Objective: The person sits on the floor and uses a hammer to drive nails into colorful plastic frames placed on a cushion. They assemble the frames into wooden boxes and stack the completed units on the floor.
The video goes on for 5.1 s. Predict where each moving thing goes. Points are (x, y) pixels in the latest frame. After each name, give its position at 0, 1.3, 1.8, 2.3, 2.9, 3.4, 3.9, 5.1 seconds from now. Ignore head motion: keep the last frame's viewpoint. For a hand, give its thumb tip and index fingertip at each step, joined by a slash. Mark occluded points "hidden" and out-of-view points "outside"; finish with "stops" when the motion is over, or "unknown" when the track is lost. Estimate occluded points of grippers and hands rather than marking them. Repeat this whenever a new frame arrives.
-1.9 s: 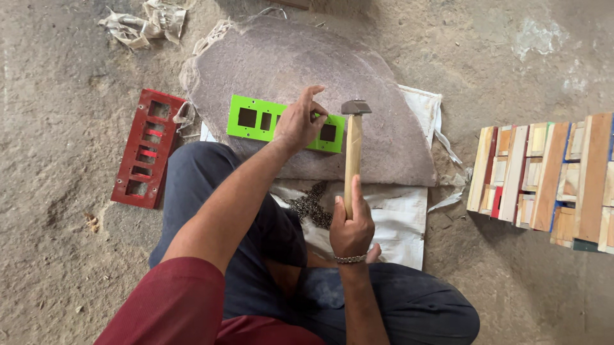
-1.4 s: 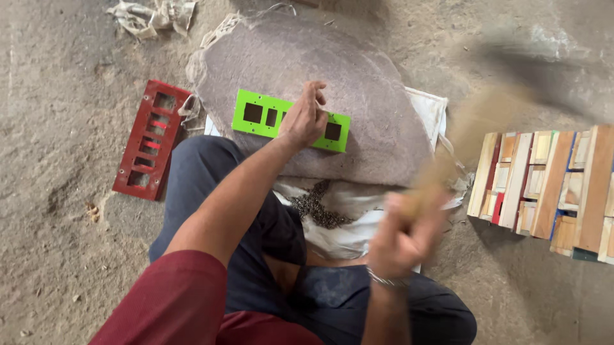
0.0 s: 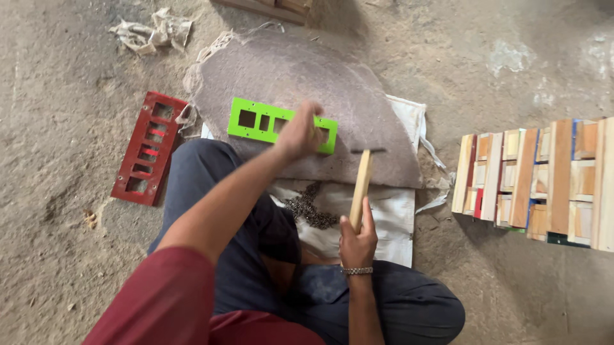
wooden-handled hammer: (362, 182) (366, 190) (364, 191) (371, 194) (371, 194) (375, 188) (341, 171) (314, 141)
wooden box with green plastic frame: (280, 126) (280, 126) (280, 126) (310, 134) (311, 134) stops
left hand: (318, 132)/(320, 113) (302, 217)/(309, 214) (279, 112)/(272, 106) (271, 102)/(264, 103) (285, 108)/(288, 105) (288, 112)/(291, 108) (292, 112)/(294, 110) (289, 112)/(278, 95)
right hand: (343, 218)/(367, 199) (343, 215)/(367, 201) (342, 215)/(366, 202) (348, 214)/(370, 201) (349, 216)/(371, 204) (346, 218)/(373, 204) (323, 218)/(347, 194) (309, 186)/(325, 159)

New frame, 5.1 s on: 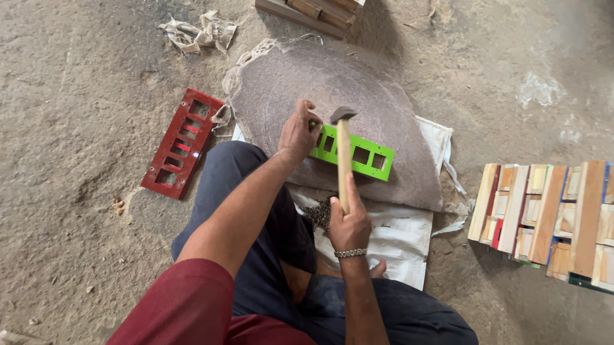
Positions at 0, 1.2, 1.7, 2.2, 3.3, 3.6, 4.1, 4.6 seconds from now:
wooden-handled hammer: (343, 155) (348, 160) (527, 283) (359, 156) (393, 212) (394, 209) (398, 213) (398, 213)
wooden box with green plastic frame: (341, 149) (342, 149) (343, 147) (343, 148) (342, 146) (339, 153) (361, 166) (318, 168)
left hand: (320, 124)/(312, 106) (319, 124)/(311, 104) (303, 100)/(312, 102) (303, 105)/(310, 106) (334, 163)/(359, 131) (338, 179)/(342, 136) (358, 185)/(344, 172) (337, 172)/(331, 168)
right hand: (333, 199)/(352, 174) (334, 201)/(355, 176) (421, 239)/(473, 259) (338, 193)/(354, 172) (370, 221)/(387, 217) (367, 215)/(385, 213) (359, 215)/(383, 204) (550, 263)/(608, 255)

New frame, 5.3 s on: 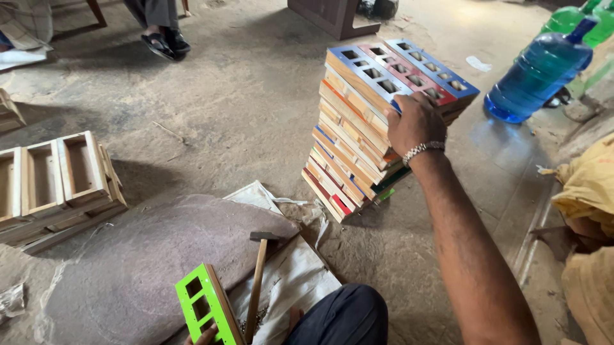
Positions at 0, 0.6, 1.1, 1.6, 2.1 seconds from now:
wooden box with green plastic frame: (211, 314) (220, 283) (297, 80) (385, 40) hidden
left hand: (216, 302)/(220, 299) (215, 276)/(228, 276) (223, 317)/(217, 312) (239, 306)/(233, 306) (224, 332)/(223, 331)
right hand: (386, 111)/(396, 96) (246, 332)/(247, 319) (288, 155)/(299, 127) (345, 61)/(368, 49) (255, 272)/(264, 248)

